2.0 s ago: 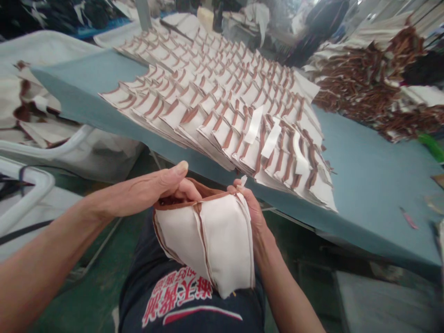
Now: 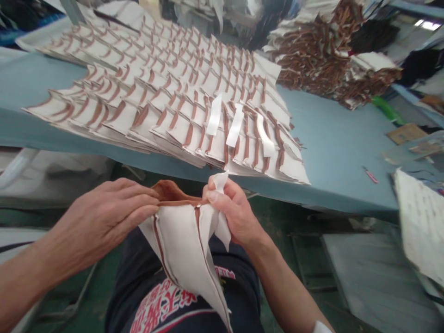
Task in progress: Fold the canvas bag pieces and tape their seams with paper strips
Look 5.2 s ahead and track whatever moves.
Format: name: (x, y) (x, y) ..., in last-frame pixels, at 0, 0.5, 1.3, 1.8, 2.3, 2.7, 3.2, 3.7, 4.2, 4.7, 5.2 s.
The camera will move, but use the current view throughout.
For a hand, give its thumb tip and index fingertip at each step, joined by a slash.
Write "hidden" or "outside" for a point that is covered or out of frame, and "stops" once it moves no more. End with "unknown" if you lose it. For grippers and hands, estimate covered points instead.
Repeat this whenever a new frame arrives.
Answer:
white canvas bag piece with brown lining: (186, 240) (180, 246) (180, 225) (162, 237) (158, 237) (164, 235) (174, 237) (179, 241) (183, 240) stops
white paper strip: (221, 199) (201, 200) (196, 183) (184, 189) (177, 199) (185, 194) (190, 190) (195, 200) (200, 205) (206, 212) (213, 214)
left hand: (152, 208)/(157, 216) (184, 219)/(183, 220) (159, 193)/(158, 203) (150, 207)/(144, 238) (151, 204)/(153, 236) (159, 215)/(170, 220) (170, 212)/(167, 236) (178, 208)/(176, 215) (182, 207)/(182, 198) (206, 231)/(208, 221) (209, 232)/(192, 264)
right hand: (201, 192)/(211, 193) (173, 205)/(189, 201) (177, 183)/(191, 185) (162, 221)/(179, 199) (157, 216)/(170, 205) (172, 209)/(176, 200) (164, 213)/(184, 195) (188, 199)/(182, 201) (194, 207)/(188, 209) (205, 190)/(197, 191) (215, 176)/(206, 178)

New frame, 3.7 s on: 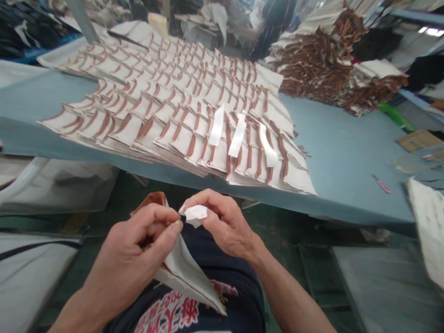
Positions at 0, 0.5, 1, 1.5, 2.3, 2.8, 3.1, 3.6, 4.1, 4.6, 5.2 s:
white paper strip: (196, 215) (201, 222) (207, 227) (214, 230) (204, 224) (202, 223) (207, 227) (201, 229) (196, 232) (194, 238) (203, 250)
left hand: (179, 223)/(176, 230) (183, 221)/(184, 211) (207, 248)/(210, 235) (210, 249)/(192, 284) (201, 254)/(197, 286) (202, 249)/(206, 269) (208, 256)/(207, 285) (181, 235)/(181, 235) (186, 228)/(185, 238) (183, 239)/(192, 240) (194, 247)/(202, 248)
right hand: (189, 213)/(183, 215) (195, 224)/(189, 225) (205, 206)/(198, 205) (216, 191)/(207, 191) (202, 187)/(199, 198) (194, 188)/(190, 202) (191, 193)/(188, 202) (188, 205)/(181, 217) (179, 224)/(182, 225) (195, 238)/(190, 239) (206, 246)/(199, 244)

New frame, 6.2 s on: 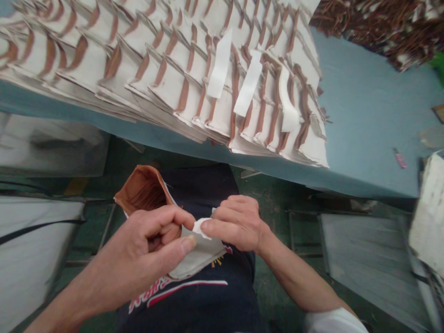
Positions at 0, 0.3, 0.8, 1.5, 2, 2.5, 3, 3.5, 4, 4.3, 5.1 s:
white paper strip: (201, 227) (205, 231) (206, 234) (202, 242) (204, 243) (204, 250) (204, 256) (204, 229) (200, 232) (207, 234) (204, 248)
left hand: (196, 236)/(195, 245) (200, 237)/(191, 251) (199, 247)/(187, 259) (193, 249)/(186, 266) (192, 259)/(180, 261) (177, 236)/(172, 244) (203, 250)/(193, 265) (195, 224)/(195, 226) (193, 227)/(189, 234) (191, 223)/(188, 225) (193, 238)/(176, 249)
right hand: (208, 229)/(196, 229) (212, 231)/(204, 232) (209, 230)/(207, 239) (205, 234)/(209, 244) (203, 239)/(212, 251) unknown

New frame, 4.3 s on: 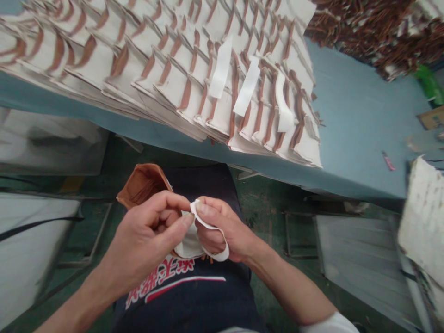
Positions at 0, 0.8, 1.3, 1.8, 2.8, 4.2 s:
white paper strip: (206, 225) (203, 238) (186, 238) (184, 234) (184, 233) (181, 238)
left hand: (191, 214)/(187, 217) (193, 228)/(176, 239) (188, 234)/(174, 244) (170, 219)/(170, 226) (178, 227)/(186, 230) (173, 236)/(169, 252)
right hand: (192, 203)/(198, 219) (177, 222)/(185, 244) (170, 235)/(190, 232) (169, 225)/(188, 227) (189, 225)/(183, 234) (188, 231)/(183, 244)

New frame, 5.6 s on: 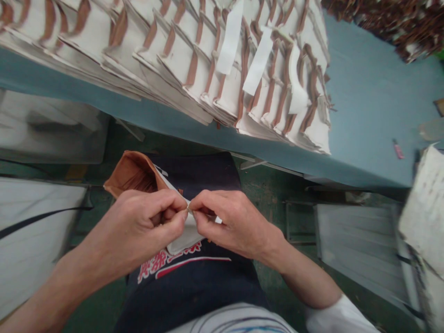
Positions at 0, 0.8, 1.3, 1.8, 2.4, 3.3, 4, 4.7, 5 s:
white paper strip: (189, 215) (192, 217) (194, 221) (198, 223) (195, 215) (193, 220) (196, 216) (187, 207) (187, 195)
left hand: (181, 211)/(177, 231) (185, 218)/(176, 232) (185, 218)/(182, 235) (186, 220)/(177, 233) (187, 210)/(174, 204) (186, 211)/(184, 218) (192, 212)/(188, 223) (178, 201)/(168, 214) (180, 204)/(182, 217)
right hand: (198, 212)/(193, 222) (192, 218)/(193, 221) (198, 219)/(198, 224) (189, 225)/(197, 219) (189, 211)/(195, 212) (180, 222)/(194, 217) (192, 210)/(195, 213) (202, 191)/(205, 188) (184, 201)/(182, 206)

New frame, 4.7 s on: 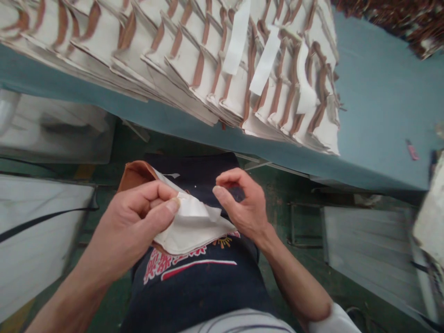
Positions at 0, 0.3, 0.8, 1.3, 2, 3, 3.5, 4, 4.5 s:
white paper strip: (192, 208) (193, 197) (194, 207) (195, 203) (199, 208) (199, 207) (200, 204) (201, 206) (199, 215)
left hand: (183, 202)/(173, 215) (186, 205)/(188, 218) (183, 209)/(187, 223) (188, 211)/(191, 230) (187, 209)/(192, 223) (190, 213)/(190, 227) (190, 213)/(195, 226) (192, 218)/(193, 236) (183, 227)/(188, 242)
right hand: (207, 192)/(210, 189) (190, 202)/(188, 208) (196, 201)/(197, 210) (206, 196)/(201, 210) (201, 201)/(199, 209) (205, 202)/(203, 211) (200, 207)/(201, 217) (213, 210)/(209, 222) (225, 197)/(225, 202)

